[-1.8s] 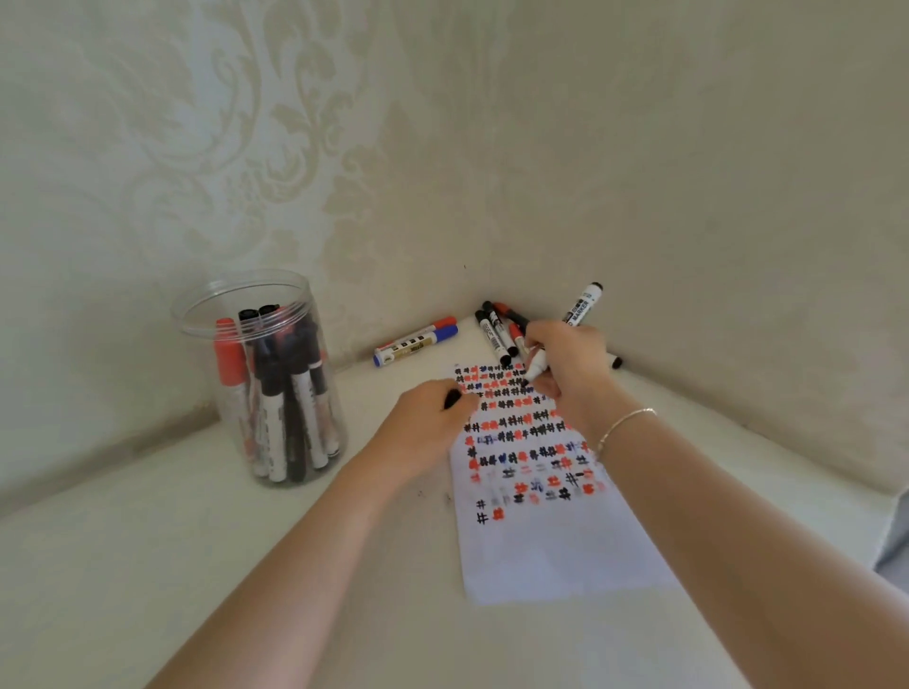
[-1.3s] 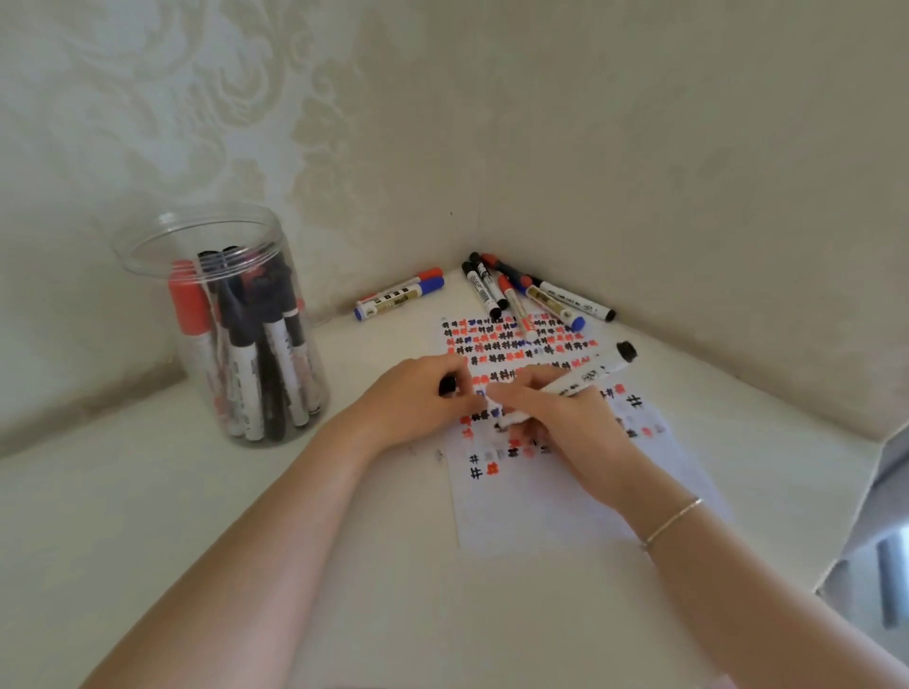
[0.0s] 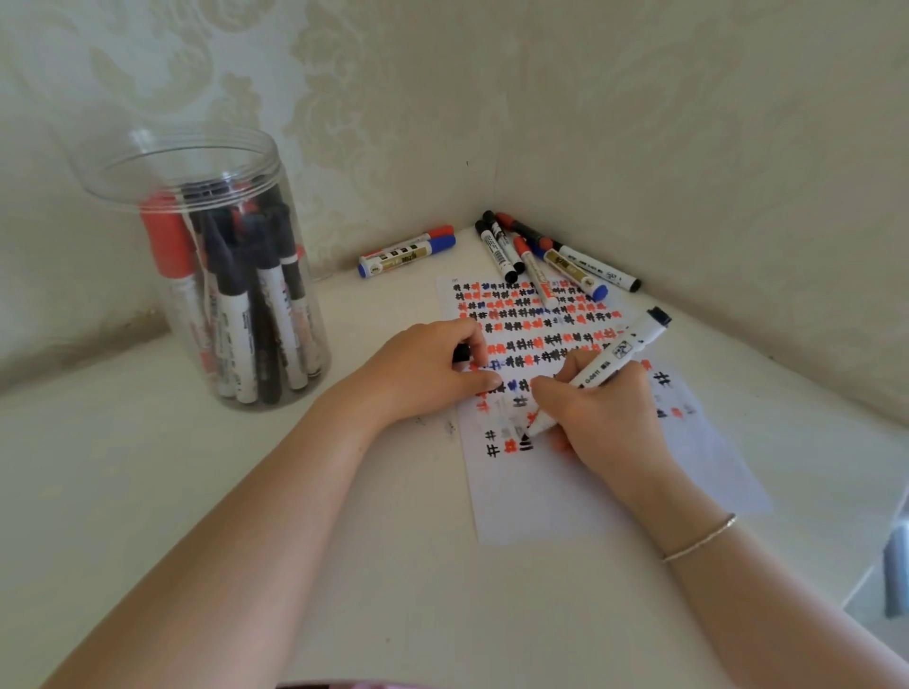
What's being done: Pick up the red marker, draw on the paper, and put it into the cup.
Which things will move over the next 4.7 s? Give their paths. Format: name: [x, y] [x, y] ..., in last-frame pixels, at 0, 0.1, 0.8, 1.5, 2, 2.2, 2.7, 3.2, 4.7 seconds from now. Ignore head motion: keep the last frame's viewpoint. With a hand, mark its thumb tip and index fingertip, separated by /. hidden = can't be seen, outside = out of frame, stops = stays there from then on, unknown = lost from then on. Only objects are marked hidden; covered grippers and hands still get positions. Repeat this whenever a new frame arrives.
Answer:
black-capped white marker: [599, 371] [596, 373] [647, 356] [562, 356] [500, 314] [506, 312] outside [178, 53] [221, 174]
red-capped white marker: [534, 271] [534, 271] [534, 271] [534, 271] [534, 271] [534, 271] [534, 271] [534, 271] [479, 255]
left hand: [503, 374]/[490, 362] [504, 374]/[491, 362] [481, 332]/[516, 320] [522, 363]/[535, 354] [465, 284]/[449, 323] [482, 267]/[470, 288] outside outside [235, 56]/[218, 106]
right hand: [539, 391]/[558, 406] [537, 391]/[557, 407] [578, 319]/[579, 331] [566, 325]/[527, 336] [532, 288]/[536, 333] [539, 295]/[538, 338] [539, 281]/[545, 242] [515, 274]/[525, 263] [484, 256]/[493, 256]

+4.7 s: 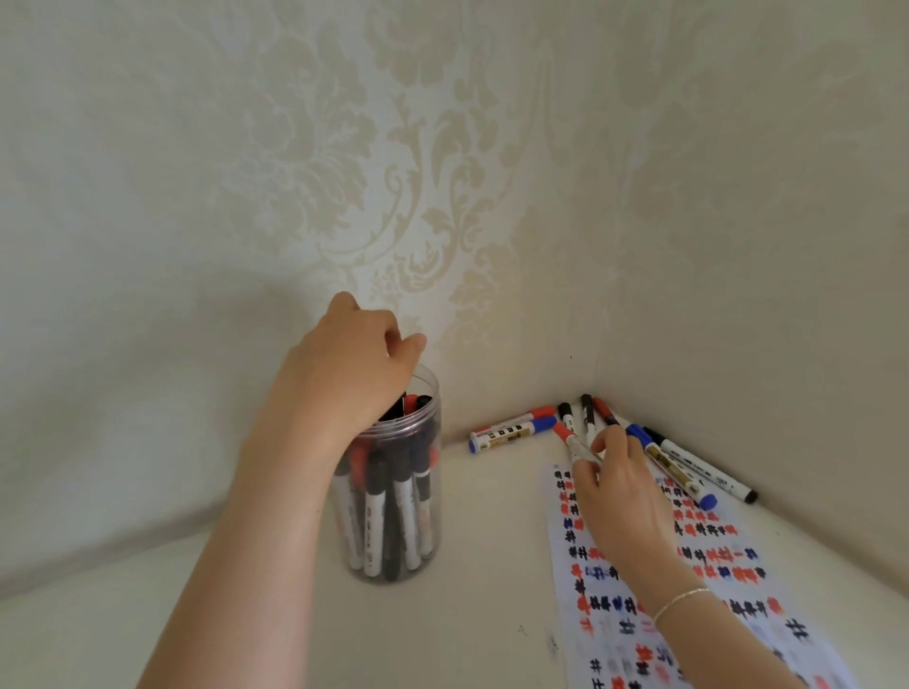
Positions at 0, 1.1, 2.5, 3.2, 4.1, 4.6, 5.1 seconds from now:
red-capped white marker: [579, 449] [620, 456] [610, 472] [607, 482] [582, 476] [575, 487] [604, 474]
left hand: [422, 332]/[403, 355] [595, 481]/[575, 488] [592, 495]/[582, 540] [589, 500]/[575, 545] [583, 499]/[547, 531] [582, 507]/[544, 533] [596, 503]/[597, 543]
right hand: [586, 455]/[595, 457] [607, 425]/[623, 449] [572, 476]/[581, 472] [573, 484]/[580, 481] [608, 405]/[626, 381] [575, 433]/[601, 471] [536, 485]/[571, 517]

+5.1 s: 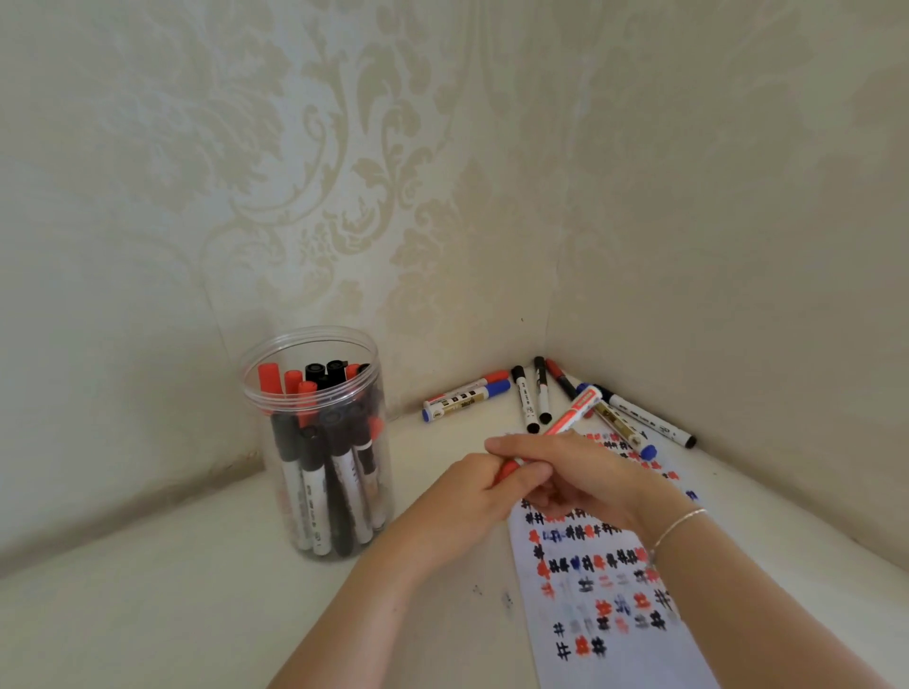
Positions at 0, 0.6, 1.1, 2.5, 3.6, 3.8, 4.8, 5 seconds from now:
red-capped white marker: [554, 430] [630, 386] [657, 467] [691, 565] [685, 510] [624, 500] [517, 467] [517, 419]
left hand: [547, 460]/[549, 499] [543, 435]/[508, 482] [540, 474]/[531, 487] [569, 562]/[545, 538] [587, 527]/[599, 502] [585, 522]/[601, 494] [479, 423]/[485, 470] [519, 387]/[491, 371]
right hand: [487, 447]/[523, 475] [576, 395]/[609, 416] [590, 476]/[608, 479] [636, 579]/[643, 601] [621, 477]/[631, 497] [573, 479]/[584, 495] [555, 436]/[568, 488] [558, 440]/[563, 470]

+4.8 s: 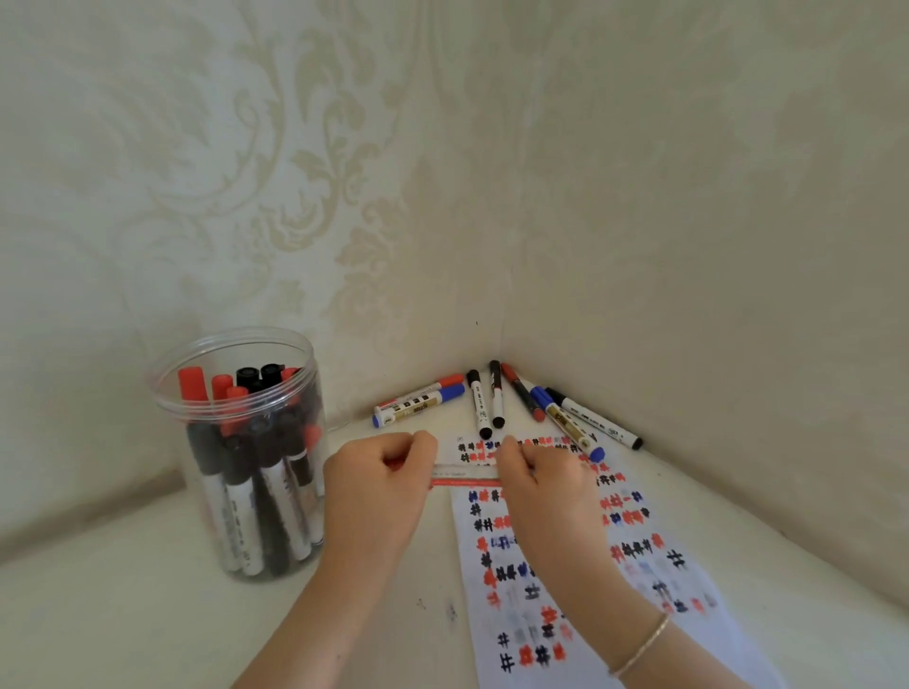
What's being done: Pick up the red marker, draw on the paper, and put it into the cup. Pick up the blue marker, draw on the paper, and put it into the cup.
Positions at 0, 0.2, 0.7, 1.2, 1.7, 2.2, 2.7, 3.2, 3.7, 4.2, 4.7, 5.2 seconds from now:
red-capped white marker: [463, 475] [461, 425] [127, 194] [266, 342] hidden hidden hidden hidden hidden hidden hidden hidden
blue-capped white marker: [419, 406] [419, 406] [419, 406] [419, 406] [404, 409] [479, 364] [609, 501] [683, 459] [642, 493] [649, 590] [639, 588] [637, 584]
left hand: [424, 430]/[429, 479] [460, 392]/[431, 376] [90, 125]/[15, 66] [290, 297]/[268, 281] [262, 333]/[243, 367] [497, 403]/[459, 364] [599, 522]/[622, 573] [620, 576]/[571, 618] [547, 501]/[522, 534] [543, 522]/[508, 540] stops
right hand: [503, 441]/[514, 495] [507, 445]/[509, 477] [432, 402]/[408, 385] [421, 416]/[404, 396] [407, 422]/[394, 401] [485, 331]/[480, 336] [548, 504]/[581, 509] [627, 450]/[633, 448] [589, 486]/[599, 488] [589, 578]/[602, 605] [586, 587]/[595, 616] [582, 589]/[593, 612]

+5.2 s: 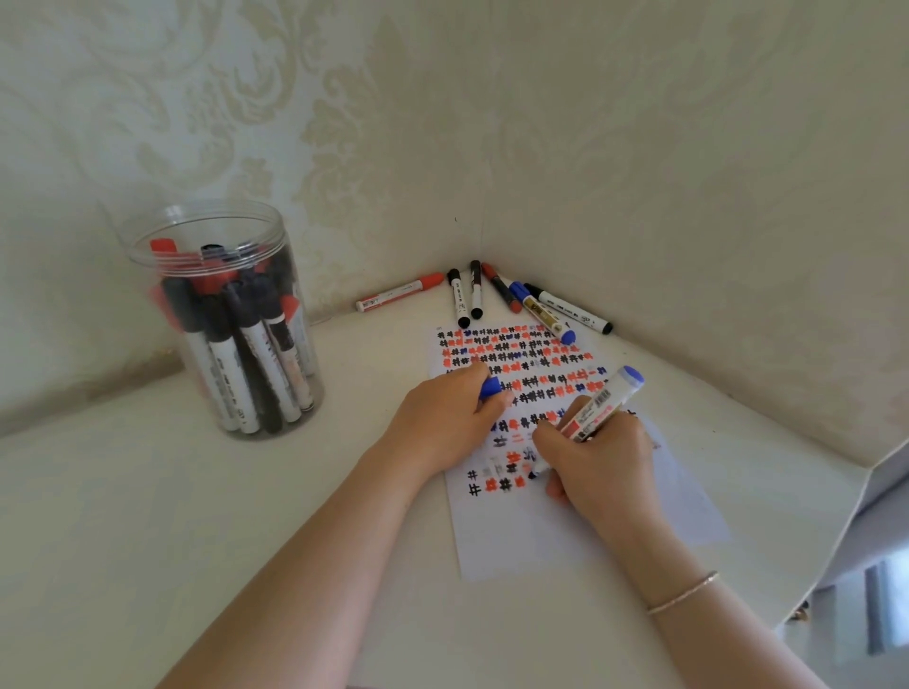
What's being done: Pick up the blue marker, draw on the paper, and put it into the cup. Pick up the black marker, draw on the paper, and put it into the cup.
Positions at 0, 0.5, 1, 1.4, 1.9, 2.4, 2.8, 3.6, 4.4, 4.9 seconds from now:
blue-capped white marker: [589, 419] [592, 420] [626, 374] [559, 380] [524, 368] [494, 373] [472, 298] [228, 177] [266, 272] [262, 309]
black-capped white marker: [459, 298] [459, 298] [459, 298] [459, 298] [459, 298] [459, 298] hidden hidden [454, 282] [437, 186]
left hand: [513, 385]/[485, 401] [512, 387]/[483, 402] [525, 389]/[516, 383] [532, 400]/[531, 381] [495, 350]/[491, 399] [456, 345]/[466, 400] [453, 245]/[428, 226] [221, 117]/[196, 31] [265, 218]/[234, 251] [400, 226]/[395, 147]
right hand: [544, 433]/[553, 449] [543, 426]/[560, 447] [593, 346]/[599, 363] [537, 356]/[542, 370] [547, 311]/[546, 348] [528, 322]/[546, 358] [501, 301]/[496, 319] [406, 265]/[399, 225] [453, 299]/[469, 302] [426, 168]/[436, 190]

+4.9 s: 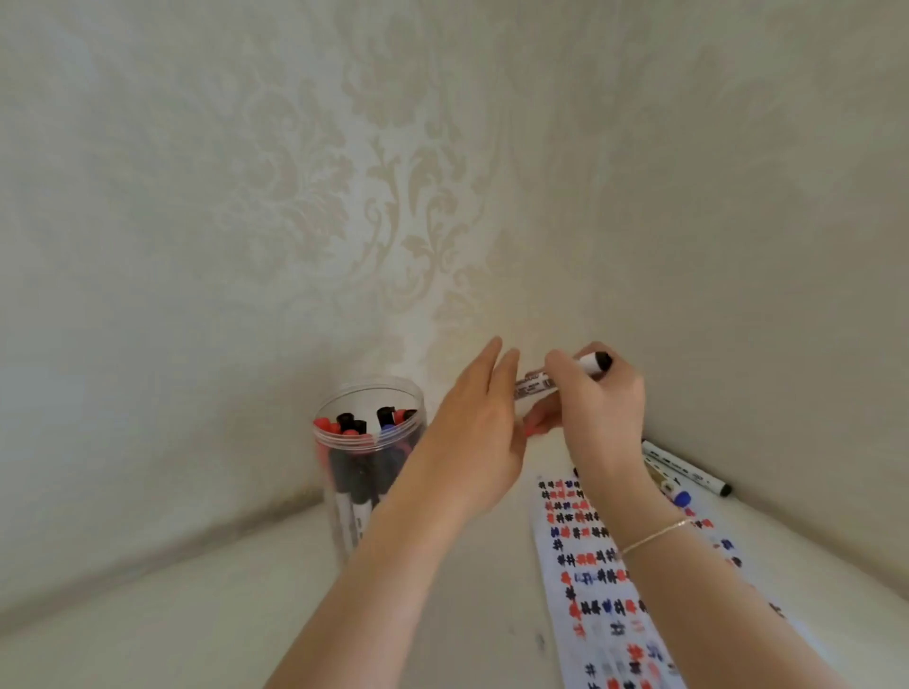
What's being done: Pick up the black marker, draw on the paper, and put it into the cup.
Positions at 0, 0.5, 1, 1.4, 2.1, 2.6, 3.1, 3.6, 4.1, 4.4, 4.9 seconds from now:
black-capped white marker: [557, 375] [639, 490] [755, 475] [741, 537] [741, 599] [747, 602] [739, 607] [778, 613] [707, 591] [669, 583] [658, 543]
left hand: [522, 407]/[519, 340] [632, 528]/[599, 571] [651, 528]/[683, 562] [618, 549]/[611, 569] [624, 570]/[606, 589] [622, 571]/[607, 588] [603, 552]/[625, 560] [644, 597]/[645, 573] [633, 574]/[653, 569] [652, 551]/[637, 589] [620, 522]/[606, 524]
right hand: [548, 362]/[557, 381] [592, 476]/[636, 486] [685, 475]/[746, 492] [658, 545]/[676, 559] [687, 614]/[706, 634] [690, 615]/[711, 636] [686, 615]/[721, 640] [714, 576]/[723, 587] [725, 564]/[685, 577] [690, 552]/[710, 611] [715, 537]/[707, 596]

